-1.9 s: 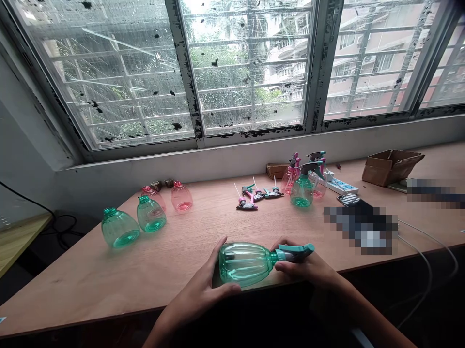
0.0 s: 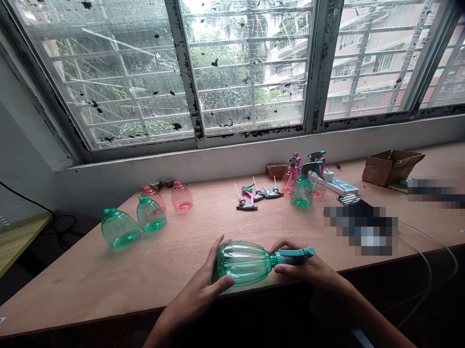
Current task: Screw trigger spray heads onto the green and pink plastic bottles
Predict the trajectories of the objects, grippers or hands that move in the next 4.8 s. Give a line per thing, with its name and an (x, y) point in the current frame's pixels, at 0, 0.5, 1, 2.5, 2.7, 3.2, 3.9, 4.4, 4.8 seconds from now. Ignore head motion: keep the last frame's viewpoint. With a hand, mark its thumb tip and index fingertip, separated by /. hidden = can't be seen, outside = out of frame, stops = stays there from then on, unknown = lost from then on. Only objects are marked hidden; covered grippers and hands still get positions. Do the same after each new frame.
left hand: (234, 276)/(223, 235) (236, 282)/(222, 235) (233, 277)/(226, 236) (238, 291)/(225, 237) (236, 281)/(226, 237) (236, 282)/(225, 237) (239, 288)/(226, 236) stops

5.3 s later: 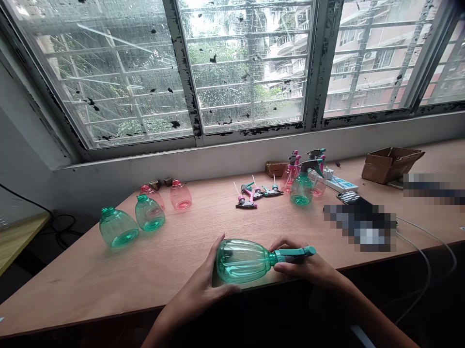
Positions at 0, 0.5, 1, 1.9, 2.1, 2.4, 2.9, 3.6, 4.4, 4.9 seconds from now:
left hand: (237, 285)/(223, 234) (236, 282)/(223, 234) (232, 274)/(223, 235) (237, 289)/(224, 235) (234, 280)/(224, 235) (236, 286)/(223, 234) (234, 277)/(223, 235) (235, 280)/(224, 234) (237, 286)/(224, 235) (239, 292)/(225, 235)

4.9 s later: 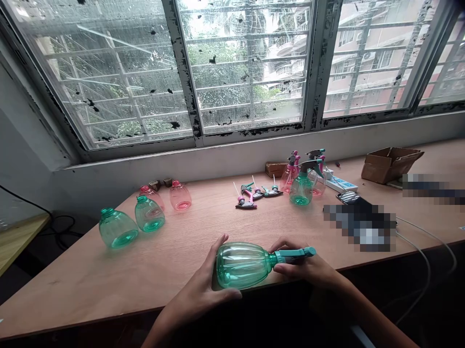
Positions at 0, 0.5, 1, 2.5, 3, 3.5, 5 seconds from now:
left hand: (239, 293)/(225, 236) (236, 283)/(224, 235) (231, 272)/(224, 236) (237, 289)/(224, 236) (231, 273)/(223, 235) (230, 275)/(224, 236) (234, 282)/(224, 236)

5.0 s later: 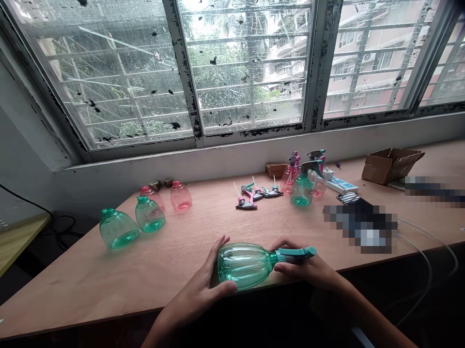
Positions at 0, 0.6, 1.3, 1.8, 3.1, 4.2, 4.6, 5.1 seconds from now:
left hand: (234, 283)/(224, 237) (233, 280)/(224, 237) (231, 274)/(223, 237) (236, 285)/(225, 237) (234, 280)/(223, 237) (232, 282)/(226, 237) (227, 267)/(225, 236) (232, 281)/(225, 238)
right hand: (275, 268)/(272, 257) (275, 268)/(272, 257) (275, 267)/(272, 256) (275, 266)/(272, 256) (275, 264)/(272, 254) (275, 257)/(272, 251) stops

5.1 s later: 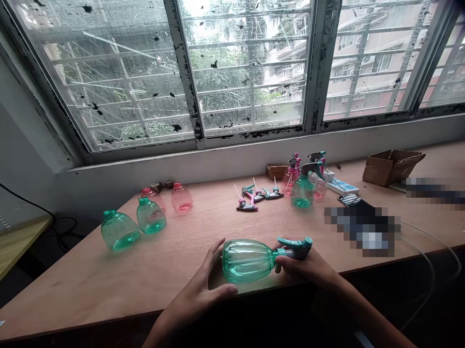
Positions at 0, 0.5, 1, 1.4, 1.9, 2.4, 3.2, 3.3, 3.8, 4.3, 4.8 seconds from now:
left hand: (234, 283)/(226, 240) (234, 278)/(224, 237) (233, 273)/(229, 243) (228, 266)/(228, 249) (233, 289)/(228, 242) (233, 285)/(230, 242) (234, 288)/(228, 242) (234, 290)/(227, 242) (235, 287)/(229, 242) (236, 298)/(229, 241) (236, 290)/(228, 239)
right hand: (276, 258)/(274, 254) (276, 258)/(273, 252) (277, 254)/(275, 251) stops

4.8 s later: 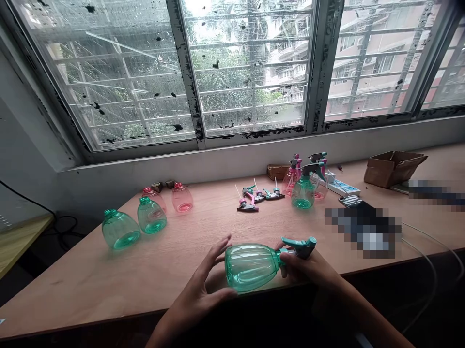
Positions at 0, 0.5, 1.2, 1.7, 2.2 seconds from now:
green translucent plastic bottle: (251, 267) (251, 263) (250, 268) (254, 276) (246, 287)
teal and grey trigger spray head: (300, 247) (300, 246) (300, 249) (311, 252) (313, 278)
left hand: (236, 290)/(228, 240) (234, 278)/(232, 242) (236, 286)/(233, 246) (243, 319)/(230, 250) (247, 336)/(225, 258)
right hand: (280, 253)/(275, 253) (280, 252)/(275, 253) (282, 253)/(276, 255) (290, 256)/(282, 261) (285, 268)/(280, 274)

